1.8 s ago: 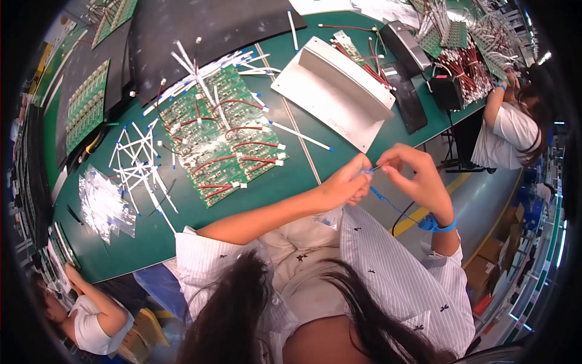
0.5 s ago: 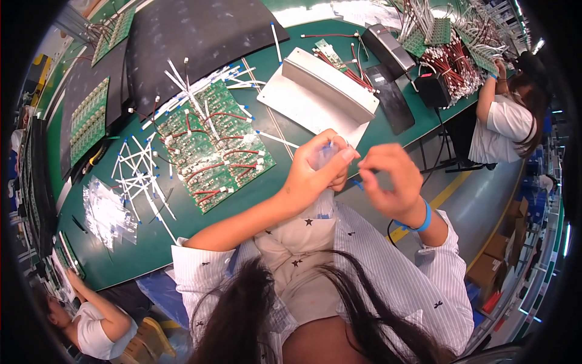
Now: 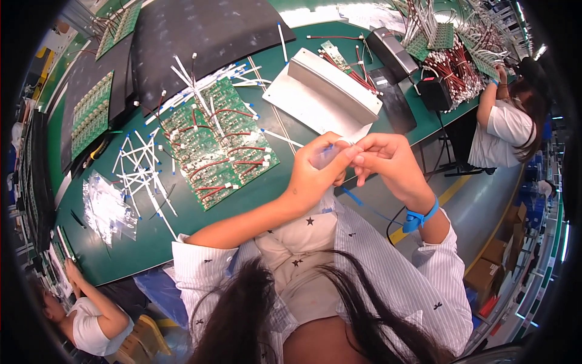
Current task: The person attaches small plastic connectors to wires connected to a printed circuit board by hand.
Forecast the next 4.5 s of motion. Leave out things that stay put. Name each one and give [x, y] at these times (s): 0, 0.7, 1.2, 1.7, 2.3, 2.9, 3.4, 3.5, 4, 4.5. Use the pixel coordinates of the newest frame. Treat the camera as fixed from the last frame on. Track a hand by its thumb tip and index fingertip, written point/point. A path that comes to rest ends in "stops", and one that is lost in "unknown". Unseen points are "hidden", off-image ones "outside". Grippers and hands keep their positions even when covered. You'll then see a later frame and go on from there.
small clear plastic bag of ribbon cables: [326, 166] [320, 159] [320, 157] [319, 155] [325, 161] hidden hidden hidden hidden hidden
white ribbon cable with blue tips: [347, 142] [352, 150] [351, 138] [355, 144] [293, 126] [249, 115] [238, 123] stops
left hand: [352, 151]/[352, 152] [354, 142]/[349, 146] [353, 142]/[357, 145] [350, 137]/[355, 143] [353, 136]/[357, 148] [365, 238]/[362, 230] [364, 234]/[365, 228] [365, 236]/[365, 229] [367, 236]/[369, 229] [370, 235]/[369, 230]
right hand: [359, 159]/[352, 154] [365, 157]/[356, 159] [357, 174]/[347, 173] [360, 172]/[357, 165] [492, 143]/[485, 127] [247, 130]/[247, 126] [243, 131]/[241, 126] [244, 132]/[241, 127] stops

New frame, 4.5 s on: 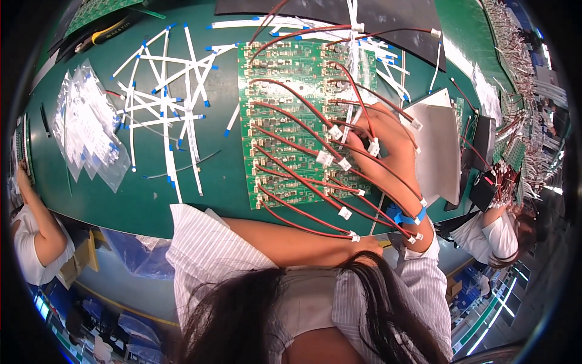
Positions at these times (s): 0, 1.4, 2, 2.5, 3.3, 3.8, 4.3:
white ribbon cable with blue tips: [356, 118] [363, 115] [366, 117] [393, 111] [384, 108] [365, 111] [365, 111]
left hand: [368, 265]/[368, 260] [368, 266]/[366, 262] [358, 267]/[356, 264] stops

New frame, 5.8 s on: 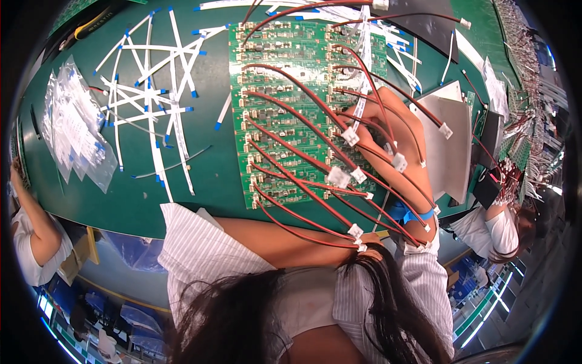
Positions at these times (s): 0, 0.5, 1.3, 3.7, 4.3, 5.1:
white ribbon cable with blue tips: [360, 107] [359, 106] [357, 109] [352, 112] [343, 98] hidden
left hand: [360, 259]/[361, 256] [361, 259]/[362, 255] [361, 259]/[363, 256] [358, 254]/[362, 249] [370, 250]/[368, 242] [398, 258]/[413, 240]
right hand: [359, 130]/[361, 119] [359, 127]/[363, 123] [355, 130]/[362, 125] [356, 144]/[361, 127] [344, 136]/[350, 126] [423, 273]/[434, 274]

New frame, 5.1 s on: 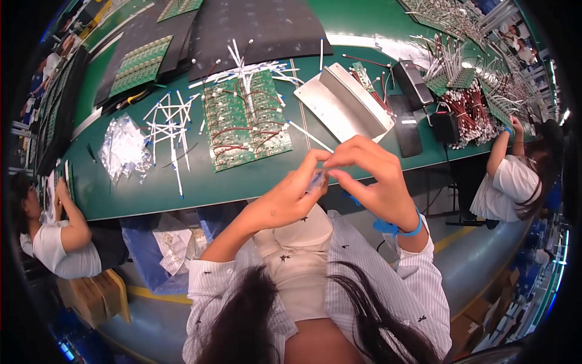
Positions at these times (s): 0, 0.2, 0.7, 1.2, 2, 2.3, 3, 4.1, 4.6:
small clear plastic bag of ribbon cables: [316, 180] [318, 192] [332, 199] [330, 199] [318, 207] [309, 213] [273, 206] [279, 197] [233, 191]
white ribbon cable with blue tips: hidden hidden hidden hidden [342, 193] [329, 207] [302, 209] [299, 206] [364, 150]
left hand: [326, 185]/[329, 164] [326, 197]/[331, 173] [336, 201]/[342, 180] [331, 201]/[333, 179] [330, 198]/[334, 186] [332, 214]/[329, 198] [296, 206]/[296, 199] [296, 203]/[293, 199] [256, 181]/[265, 186]
right hand: [338, 176]/[339, 165] [337, 187]/[338, 180] [350, 196]/[355, 189] [349, 193]/[351, 187] [356, 186]/[351, 188] [347, 209]/[345, 207] [321, 217]/[314, 215] [309, 222]/[308, 221] [358, 162]/[360, 161]

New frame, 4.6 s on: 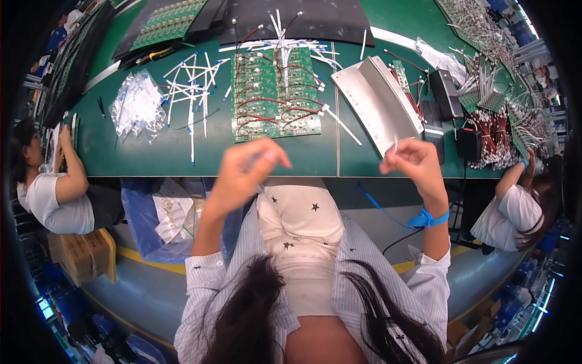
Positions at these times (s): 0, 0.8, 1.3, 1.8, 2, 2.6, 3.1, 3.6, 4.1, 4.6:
white ribbon cable with blue tips: [395, 148] [303, 104] [306, 98] [312, 92] [309, 96] [299, 102] [298, 102] [298, 101] [293, 98] [293, 98]
left hand: [281, 159]/[289, 166] [363, 233]/[364, 226] [375, 228]/[371, 232] [392, 240]/[387, 235] [390, 237]/[385, 234] [375, 233]/[368, 228] [382, 237]/[375, 234] [373, 229]/[367, 229] [369, 228]/[366, 224] [366, 201]/[366, 208]
right hand: [387, 160]/[389, 159] [302, 118]/[300, 113] [302, 118]/[301, 114] [306, 124]/[301, 112] [308, 122]/[303, 115] [303, 118]/[303, 108] [301, 118]/[303, 111] [306, 119]/[300, 110] [345, 86]/[336, 83] [308, 117]/[307, 111]

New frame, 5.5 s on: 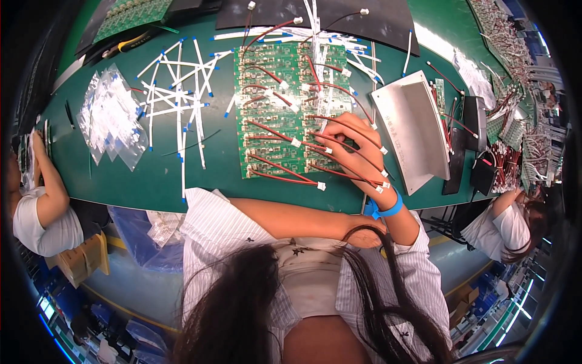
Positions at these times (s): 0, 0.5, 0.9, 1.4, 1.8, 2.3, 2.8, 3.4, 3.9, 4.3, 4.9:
small clear plastic bag of ribbon cables: hidden [384, 246] [356, 255] [357, 269] [342, 270] [144, 173] [144, 161] [111, 175] [103, 148] [101, 141] [81, 131]
white ribbon cable with blue tips: hidden [386, 143] [398, 243] [386, 234] [361, 232] [90, 134] [91, 131] [93, 116] hidden hidden hidden
clear plastic bag with white contents: [97, 116] [97, 116] [97, 116] [97, 116] [97, 116] [97, 116] [100, 117] [101, 111] [111, 104] [105, 102] [63, 94]
left hand: [373, 243]/[376, 244] [384, 252]/[384, 249] [403, 223]/[395, 236] [396, 226]/[387, 238] [361, 222]/[358, 236] [119, 127]/[127, 123] [122, 114]/[131, 111] [90, 135]/[98, 131] [89, 115]/[89, 124] [88, 106]/[86, 111] [53, 108]/[52, 106]
right hand: [324, 139]/[326, 134] [392, 171]/[392, 168] [429, 225]/[427, 225] [417, 212]/[398, 191] [348, 220]/[326, 202] [310, 237]/[292, 222] [319, 218]/[305, 207] [309, 209]/[302, 208] [306, 208]/[296, 209] stops

